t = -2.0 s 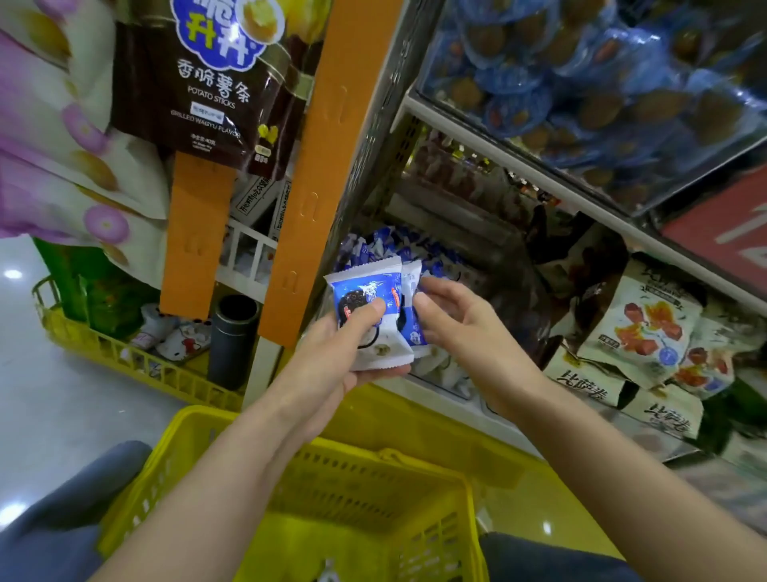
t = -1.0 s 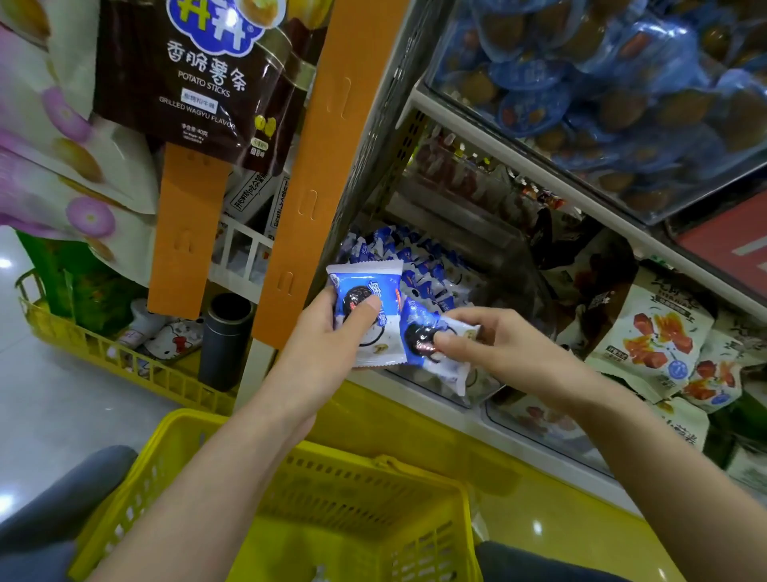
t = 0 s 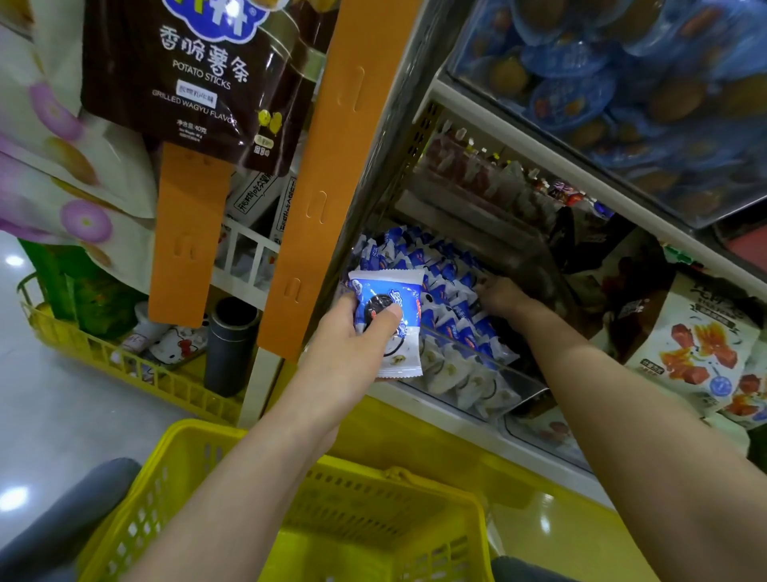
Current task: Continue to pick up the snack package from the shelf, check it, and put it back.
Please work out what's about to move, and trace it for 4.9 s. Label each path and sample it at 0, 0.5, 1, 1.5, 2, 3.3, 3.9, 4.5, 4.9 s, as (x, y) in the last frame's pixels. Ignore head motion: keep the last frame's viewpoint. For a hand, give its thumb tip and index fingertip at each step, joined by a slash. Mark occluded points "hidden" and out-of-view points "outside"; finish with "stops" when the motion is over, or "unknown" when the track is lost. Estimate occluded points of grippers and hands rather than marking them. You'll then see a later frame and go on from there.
blue and white cookie packet: (389, 322) (408, 391) (407, 463) (446, 410) (427, 469) (445, 419) (433, 433) (412, 434) (397, 455)
left hand: (395, 299)/(398, 287) (420, 373)/(422, 360) (419, 405)/(395, 427) (427, 428)/(418, 408) (430, 422)/(438, 437) (442, 439)/(440, 397) (422, 419)/(417, 401) (391, 393)/(408, 421) (395, 405)/(402, 421)
right hand: (478, 286)/(471, 298) (446, 330)/(436, 316) (419, 421)/(427, 435) (478, 404)/(487, 409) (433, 435)/(432, 430) (455, 418)/(435, 408) (417, 434)/(440, 433) (404, 443)/(433, 409) (407, 426)/(404, 427)

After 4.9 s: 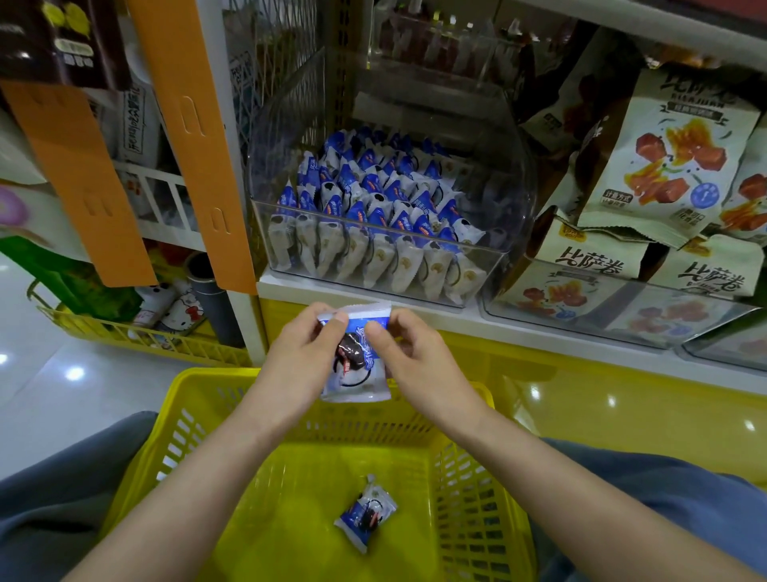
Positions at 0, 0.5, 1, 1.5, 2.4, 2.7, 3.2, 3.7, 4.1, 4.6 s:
blue and white cookie packet: (355, 354) (355, 318) (431, 122) (455, 145) hidden hidden hidden hidden hidden hidden
blue and white cookie packet: hidden hidden hidden hidden hidden hidden (345, 148) (361, 103) (326, 144) (312, 297)
left hand: (343, 308)/(354, 322) (333, 267)/(349, 282) (346, 205)/(343, 200) (343, 216)/(341, 221) (327, 203)/(331, 217) (323, 205)/(324, 225) (323, 208)/(324, 228) (325, 209)/(326, 229) (280, 214)/(303, 212) (306, 275)/(322, 255)
right hand: (358, 325)/(359, 327) (354, 323)/(351, 299) (436, 130)/(447, 119) (463, 152)/(468, 141) (447, 159)/(447, 163) (354, 111)/(345, 111) (350, 132)/(343, 129) (378, 59)/(373, 66) (358, 107)/(350, 112) (337, 258)/(330, 224)

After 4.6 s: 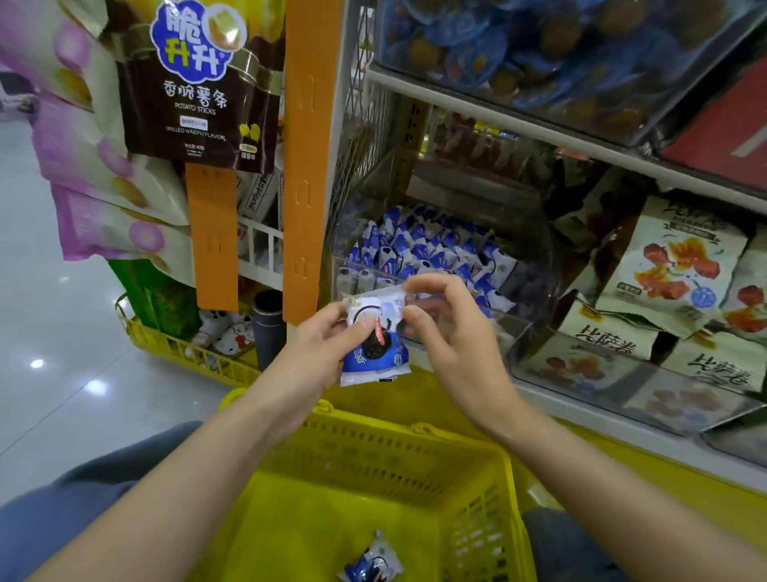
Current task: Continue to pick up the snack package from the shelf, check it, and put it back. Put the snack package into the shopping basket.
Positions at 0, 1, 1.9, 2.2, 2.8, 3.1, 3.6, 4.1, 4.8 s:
blue and white cookie packet: (375, 335) (413, 330) (429, 383) (424, 400) (441, 465) (413, 502) (353, 539) (351, 543) (340, 538)
left hand: (374, 317)/(383, 304) (389, 342)/(386, 326) (404, 361)/(411, 370) (408, 370)/(401, 367) (435, 462)/(430, 446) (410, 503)/(396, 488) (347, 545)/(338, 529) (348, 517)/(347, 494) (398, 273)/(403, 251)
right hand: (400, 308)/(399, 282) (428, 346)/(430, 342) (430, 347)/(426, 352) (424, 357)/(427, 368) (447, 429)/(440, 438) (492, 463)/(499, 448) (510, 471)/(506, 461) (508, 473)/(505, 463) (453, 265)/(447, 248)

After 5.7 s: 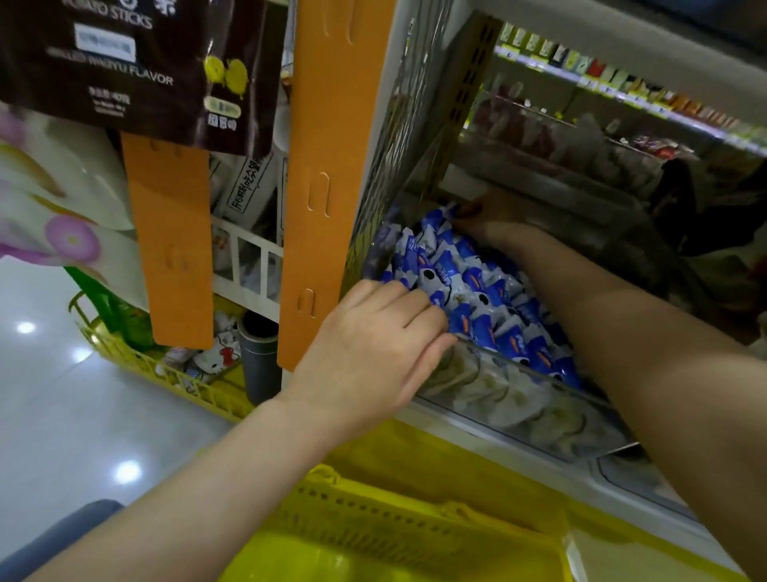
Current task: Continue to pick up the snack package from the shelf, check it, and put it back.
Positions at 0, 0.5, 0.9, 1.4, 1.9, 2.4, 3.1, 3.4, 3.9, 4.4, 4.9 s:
blue and white cookie packet: (441, 220) (483, 180) (520, 275) (438, 514) (461, 549) (459, 467) (497, 504) (499, 472) (470, 483) (476, 505) (466, 487)
left hand: (445, 324)/(426, 332) (455, 333)/(435, 335) (458, 333)/(442, 305) (438, 466)/(454, 456) (476, 463)/(472, 487) (433, 423)/(439, 441) (460, 469)/(444, 452) (505, 517)/(492, 453) (460, 461)/(474, 447) (523, 531)/(474, 456) (465, 463)/(447, 434)
right hand: (449, 218)/(453, 214) (486, 174)/(494, 153) (542, 291)/(575, 249) (463, 442)/(470, 478) (469, 475)/(467, 481) (472, 509)/(490, 468) (527, 458)/(522, 473) (527, 445)/(525, 461) (464, 492)/(464, 451) (486, 483)/(465, 450) (488, 458)/(488, 443)

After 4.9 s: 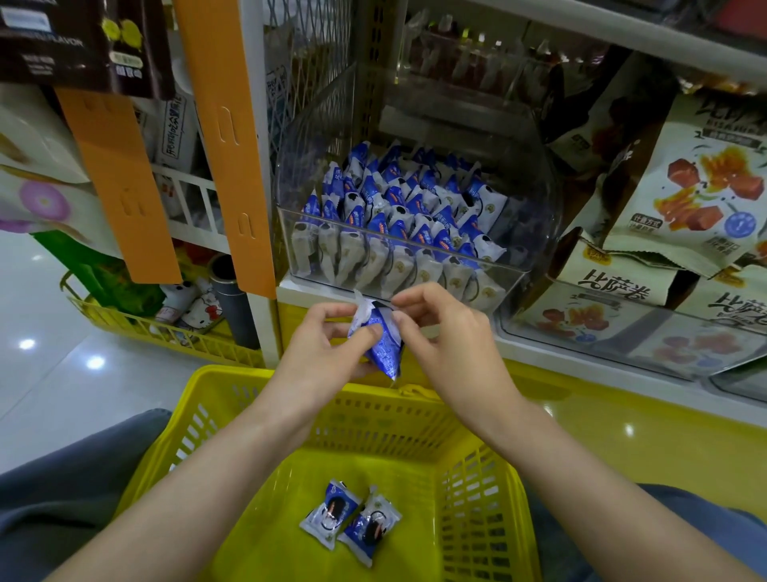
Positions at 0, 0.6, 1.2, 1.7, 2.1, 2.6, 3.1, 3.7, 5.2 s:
blue and white cookie packet: (379, 336) (355, 313) (376, 360) (390, 294) (374, 350) (383, 312) (289, 207) (281, 189) (334, 221)
blue and white cookie packet: hidden hidden hidden hidden hidden hidden hidden (375, 154) (323, 306)
left hand: (377, 321)/(365, 305) (351, 300)/(363, 302) (372, 303)/(367, 338) (361, 302)/(362, 295) (371, 307)/(371, 325) (402, 329)/(400, 305) (298, 203)/(304, 201) (287, 185)/(294, 182) (332, 240)/(330, 231)
right hand: (391, 312)/(388, 301) (352, 360)/(359, 313) (373, 329)/(382, 337) (417, 296)/(413, 302) (374, 319)/(372, 310) (416, 273)/(403, 280) (399, 119)/(396, 128) (378, 151)/(391, 157) (332, 214)/(346, 205)

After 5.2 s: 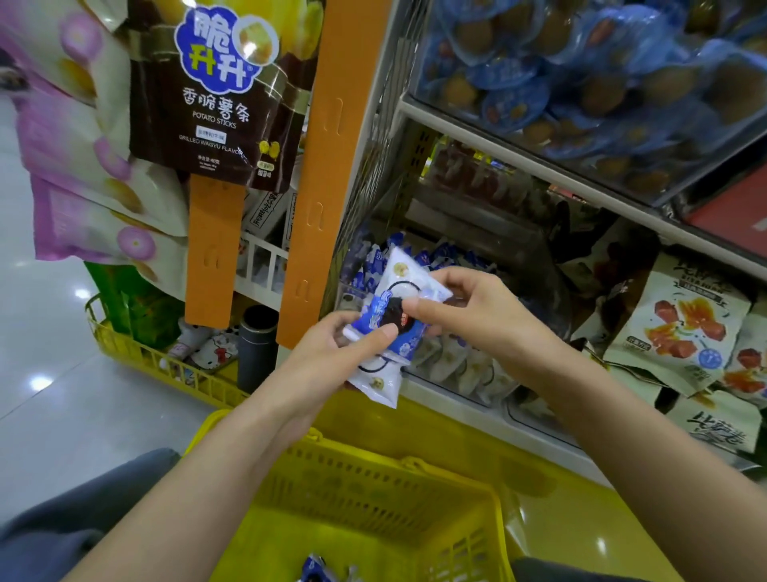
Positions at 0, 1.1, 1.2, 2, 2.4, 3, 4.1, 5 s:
blue and white cookie packet: (397, 306) (423, 219) (413, 227) hidden hidden hidden hidden hidden
blue and white cookie packet: (375, 374) (350, 279) (353, 278) (373, 302) (390, 379) (415, 379) (388, 436) (386, 374)
left hand: (397, 323)/(386, 311) (351, 269)/(343, 248) (354, 268)/(345, 246) (375, 292)/(366, 271) (397, 332)/(398, 341) (425, 383)/(410, 360) (395, 385)/(397, 401) (382, 365)/(405, 369)
right hand: (399, 301)/(407, 295) (416, 226)/(426, 233) (409, 230)/(418, 238) (423, 222)/(405, 234) (406, 341)/(401, 352) (447, 356)/(441, 362) (396, 398)/(398, 408) (393, 403)/(389, 392)

